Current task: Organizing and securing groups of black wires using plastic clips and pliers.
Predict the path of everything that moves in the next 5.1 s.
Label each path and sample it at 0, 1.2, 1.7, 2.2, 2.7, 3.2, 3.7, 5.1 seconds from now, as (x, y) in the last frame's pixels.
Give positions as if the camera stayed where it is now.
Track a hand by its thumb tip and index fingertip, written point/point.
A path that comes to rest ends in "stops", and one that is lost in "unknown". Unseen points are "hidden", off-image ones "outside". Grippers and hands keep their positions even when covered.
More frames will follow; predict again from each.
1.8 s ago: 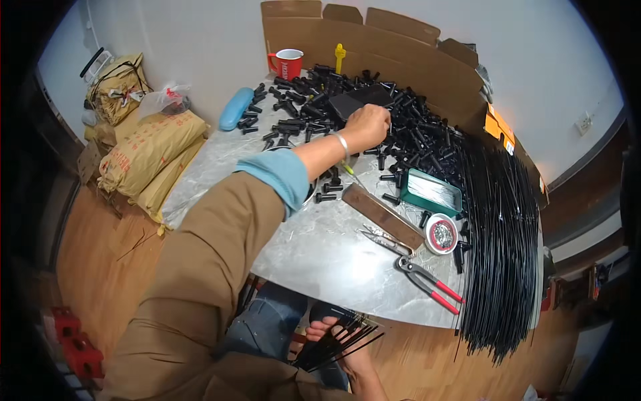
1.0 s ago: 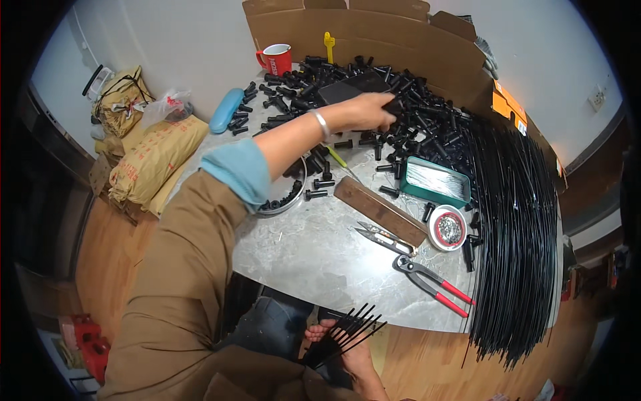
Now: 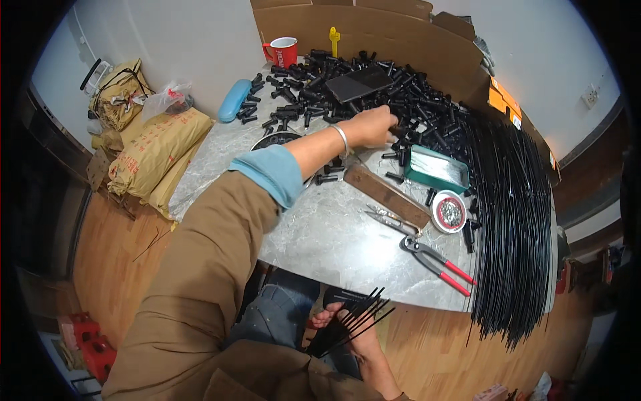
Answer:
bundle of black wire ribs: (340, 329) (306, 347) (311, 348) stops
black plastic tube clip: (395, 131) (300, 279) (307, 277) (306, 275) (307, 274) (307, 272) (308, 275) (293, 290)
left hand: (391, 142)/(390, 129) (316, 291)/(322, 284) (325, 292)/(331, 284) (324, 289)/(327, 283) (325, 289)/(330, 282) (325, 288)/(332, 280) (325, 288)/(329, 282) (319, 307)/(319, 295)
right hand: (340, 311)/(328, 307) (317, 325)/(311, 317) (327, 323)/(318, 314) (324, 324)/(318, 315) (324, 323)/(319, 308) (325, 323)/(321, 311) (324, 322)/(319, 311) (317, 319)/(315, 314)

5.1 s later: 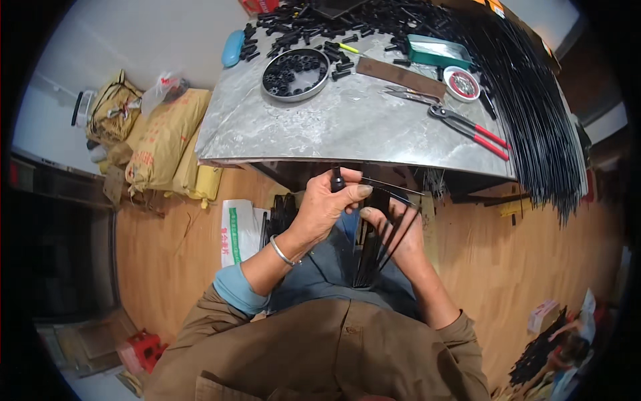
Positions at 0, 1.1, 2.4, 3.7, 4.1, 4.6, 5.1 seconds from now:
black plastic tube clip: (338, 180) (340, 182) (348, 191) (376, 155) stops
left hand: (368, 189)/(364, 181) (361, 192)/(369, 183) (373, 197)/(374, 190) (385, 160)/(395, 156) (377, 153)/(394, 142) (379, 155)/(391, 149) (378, 151)/(392, 155)
right hand: (369, 208)/(366, 203) (363, 215)/(355, 216) (374, 209)/(378, 192) (371, 198)/(368, 195) (374, 196)/(372, 193) (375, 196)/(370, 187) (376, 194)/(370, 185)

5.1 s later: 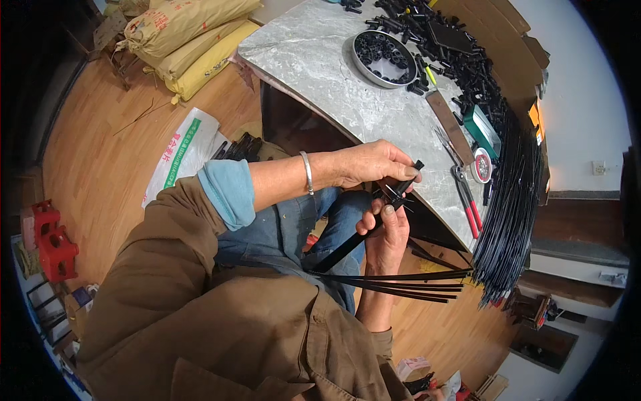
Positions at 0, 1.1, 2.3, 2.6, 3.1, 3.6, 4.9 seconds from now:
bundle of black wire ribs: (355, 241) (358, 238) (366, 246) (367, 243) (369, 220) (370, 223) (370, 231)
black plastic tube clip: (409, 176) (411, 178) (403, 190) (405, 188) (416, 182) (413, 180) (413, 190)
left hand: (415, 174)/(416, 181) (406, 187)/(409, 186) (390, 216)/(398, 199) (388, 203)/(400, 188) (400, 199)/(399, 179) (401, 201)/(401, 186) (401, 213)/(402, 201)
right hand: (391, 205)/(384, 192) (388, 205)/(384, 196) (385, 220)/(378, 199) (390, 217)/(386, 199) (394, 201)/(399, 187) (386, 204)/(392, 201) (387, 215)/(381, 222)

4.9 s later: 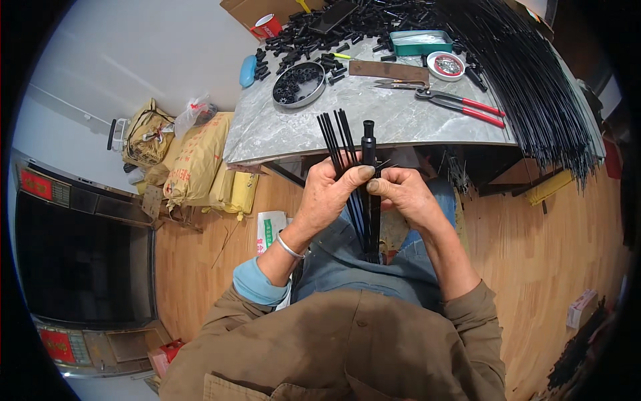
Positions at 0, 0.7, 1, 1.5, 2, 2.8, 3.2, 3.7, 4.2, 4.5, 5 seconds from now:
bundle of black wire ribs: (363, 205) (368, 203) (364, 204) (364, 206) (359, 203) (361, 195) (366, 188) (365, 189) (354, 184) (359, 185) (364, 187)
black plastic tube clip: (369, 146) (378, 147) (374, 146) (374, 149) (367, 147) (366, 141) (374, 140) (373, 145) (359, 134) (363, 136) (370, 136)
red-handled pliers: (458, 104) (458, 104) (458, 104) (458, 104) (458, 104) (458, 104) (458, 104) (454, 105) (454, 124) (423, 175) (417, 188)
left hand: (367, 171)/(370, 162) (367, 166)/(374, 153) (368, 167)/(377, 158) (371, 170)/(379, 162) (358, 161)/(383, 170) (360, 154)/(381, 164) (365, 154)/(385, 160) (366, 159)/(387, 172) (358, 148)/(374, 163) (364, 150)/(378, 165) (372, 153)/(378, 161)
right hand: (367, 182)/(376, 192) (371, 182)/(386, 190) (366, 184)/(383, 191) (371, 187)/(380, 191) (361, 185)/(366, 166) (381, 170)/(382, 174) (395, 159)/(393, 170) (464, 113)/(472, 109) (452, 151)/(459, 147) (451, 190)/(449, 175) (430, 212)/(433, 201)

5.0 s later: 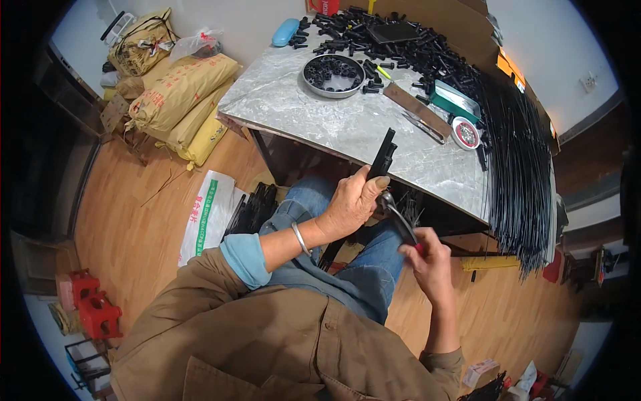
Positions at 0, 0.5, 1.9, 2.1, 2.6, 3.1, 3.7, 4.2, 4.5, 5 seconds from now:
black plastic tube clip: (386, 161) (387, 173) (390, 184) (391, 181) (390, 175) (388, 170) (385, 168) (386, 169) (374, 164) (381, 163)
red-handled pliers: (403, 225) (393, 253) (391, 263) (385, 262) (391, 254) (403, 234) (413, 232) (395, 239) (394, 236) (403, 236)
left hand: (385, 179)/(377, 184) (382, 183)/(382, 203) (380, 195)/(380, 216) (382, 190)/(381, 216) (380, 181)/(380, 212) (381, 178)/(382, 205) (395, 189)/(388, 198) (397, 189)/(388, 198) (384, 183)/(374, 197) (378, 173)/(381, 194)
right hand: (404, 249)/(411, 241) (403, 268)/(399, 269) (399, 280)/(376, 279) (385, 278)/(373, 292) (389, 273)/(381, 287) (416, 262)/(428, 252) (427, 257)/(437, 247) (386, 259)/(410, 248) (385, 261)/(400, 250) (402, 266)/(402, 259)

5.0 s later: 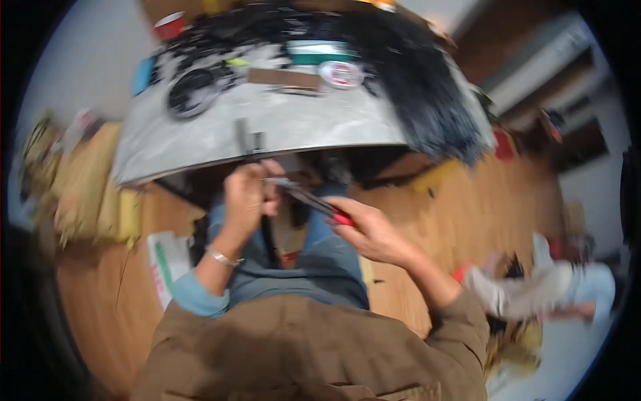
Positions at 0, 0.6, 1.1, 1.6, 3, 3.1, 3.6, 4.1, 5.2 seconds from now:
bundle of black wire ribs: (256, 198) (252, 203) (253, 202) (252, 205) (257, 214) (256, 214) (258, 211) (255, 204) (253, 183)
black plastic tube clip: (257, 150) (261, 156) (258, 156) (256, 159) (268, 174) (267, 177) (271, 172) (263, 164) (261, 145)
red-handled pliers: (316, 204) (315, 206) (316, 201) (314, 202) (318, 240) (309, 247) (318, 244) (303, 246) (329, 62)
left hand: (257, 162)/(276, 177) (257, 165)/(274, 182) (251, 167)/(273, 181) (256, 172)/(274, 183) (254, 191)/(284, 203) (255, 192)/(285, 204) (255, 182)/(286, 207) (248, 171)/(281, 199) (250, 148)/(275, 172)
right hand: (334, 230)/(332, 223) (342, 231)/(337, 216) (342, 231)/(335, 219) (342, 230)/(340, 214) (333, 250)/(325, 260) (331, 255)/(320, 283) (327, 268)/(308, 258) (308, 255)/(311, 284) (339, 73)/(349, 74)

